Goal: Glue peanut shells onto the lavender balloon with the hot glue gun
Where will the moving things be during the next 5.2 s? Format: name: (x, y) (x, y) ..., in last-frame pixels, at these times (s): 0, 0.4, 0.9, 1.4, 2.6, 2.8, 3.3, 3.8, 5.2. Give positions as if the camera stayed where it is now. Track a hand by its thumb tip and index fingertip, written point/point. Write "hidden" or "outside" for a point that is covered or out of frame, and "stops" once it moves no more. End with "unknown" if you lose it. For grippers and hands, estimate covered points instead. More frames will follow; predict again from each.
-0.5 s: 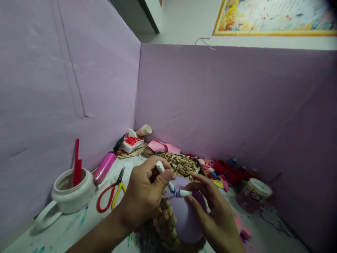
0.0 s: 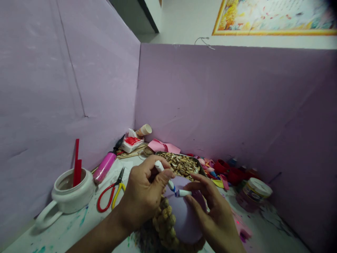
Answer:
lavender balloon with peanut shells: (179, 214) (179, 214) (179, 215) (181, 215) (182, 212) (182, 212) (188, 214) (182, 212) (182, 215)
white marker with blue band: (165, 176) (165, 176) (167, 178) (165, 176) (165, 186) (164, 186) (169, 188) (157, 167) (165, 183)
white marker cap: (184, 193) (184, 193) (185, 193) (186, 193) (175, 189) (174, 189) (181, 192) (186, 191) (185, 192)
left hand: (171, 170)/(169, 172) (171, 170)/(170, 173) (171, 172)/(170, 174) (166, 179)/(167, 184) (176, 191)/(170, 192) (175, 192)/(168, 193) (175, 192)/(170, 197) (168, 171)/(166, 173) (178, 186)/(176, 190)
right hand: (190, 195)/(191, 178) (189, 194)/(191, 177) (190, 194)/(191, 178) (190, 194)/(191, 177) (203, 217)/(199, 179) (202, 218)/(198, 180) (195, 198)/(194, 176) (191, 191)/(191, 178) (190, 192)/(190, 178)

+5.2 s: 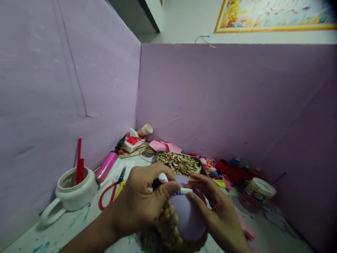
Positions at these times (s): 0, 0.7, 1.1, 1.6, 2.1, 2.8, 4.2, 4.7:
lavender balloon with peanut shells: (182, 214) (183, 213) (187, 214) (188, 213) (188, 211) (188, 211) (191, 213) (182, 210)
white marker with blue band: (165, 181) (166, 182) (165, 183) (164, 183) (164, 184) (163, 186) hidden (156, 182)
white marker cap: (186, 190) (186, 191) (184, 192) (187, 189) (198, 187) (191, 188) hidden (190, 187)
left hand: (177, 184)/(176, 188) (176, 184)/(175, 188) (172, 187)/(176, 193) (177, 200)/(179, 190) (170, 196)/(171, 183) (172, 194)/(176, 178) (181, 197)/(189, 189) (162, 197)/(172, 188)
right hand: (191, 191)/(191, 177) (191, 191)/(191, 178) (190, 193)/(189, 178) (195, 191)/(193, 176) (204, 191)/(202, 174) (198, 191)/(191, 188) (191, 191)/(189, 177) (195, 188)/(192, 180)

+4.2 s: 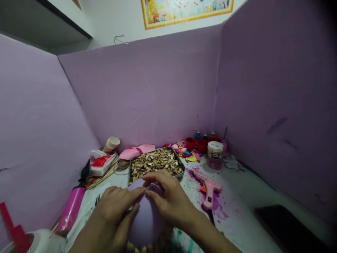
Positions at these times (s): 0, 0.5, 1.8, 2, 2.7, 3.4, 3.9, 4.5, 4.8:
white marker with blue band: hidden (102, 208) (108, 215) (109, 216) (89, 209) (104, 207) (95, 204) hidden hidden
white marker cap: hidden (151, 187) (139, 202) (138, 203) (144, 200) (146, 193) (150, 184) (144, 191) (138, 198)
left hand: (138, 205)/(147, 191) (122, 216)/(135, 199) (137, 203)/(139, 208) (138, 203)/(140, 210) (122, 202)/(127, 194) (129, 209)/(134, 197) (123, 196)/(128, 194) (18, 195)/(26, 211) (43, 192)/(52, 206)
right hand: (151, 191)/(143, 180) (155, 186)/(151, 179) (146, 201)/(138, 185) (146, 202)/(136, 187) (149, 198)/(144, 187) (150, 191)/(146, 182) (152, 184)/(152, 173) (144, 192)/(148, 178) (140, 199)/(142, 187)

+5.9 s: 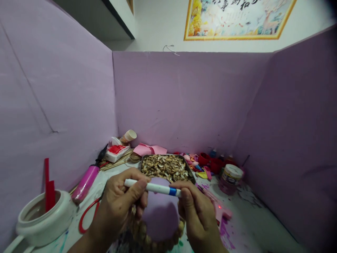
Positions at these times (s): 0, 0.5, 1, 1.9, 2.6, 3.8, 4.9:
lavender balloon with peanut shells: (158, 214) (158, 214) (158, 214) (153, 218) (161, 228) (166, 237) (166, 241)
white marker with blue band: (153, 188) (283, 185) (252, 197) (262, 213) stops
right hand: (179, 192)/(168, 192) (296, 190)/(290, 195) (253, 198)/(254, 201) (183, 245)/(180, 210) outside/(198, 232) outside/(198, 240) outside/(199, 243)

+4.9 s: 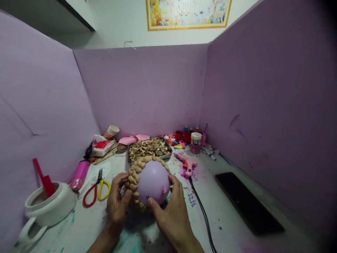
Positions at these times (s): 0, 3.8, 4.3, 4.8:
lavender balloon with peanut shells: (149, 183) (141, 178) (141, 179) (143, 177)
left hand: (128, 187)/(127, 175) (116, 174)/(121, 169) (116, 174)/(120, 169) (121, 173)/(122, 169)
right hand: (156, 199)/(169, 176) (213, 152)/(215, 150) unknown

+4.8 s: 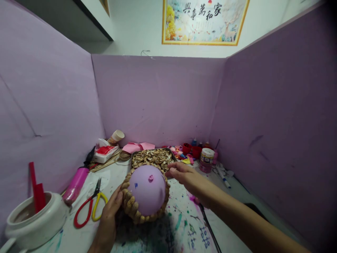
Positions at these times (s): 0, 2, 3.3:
lavender balloon with peanut shells: (145, 193) (154, 184) (175, 153)
right hand: (170, 171)/(165, 169) (177, 207)/(187, 181) (211, 164)/(193, 160)

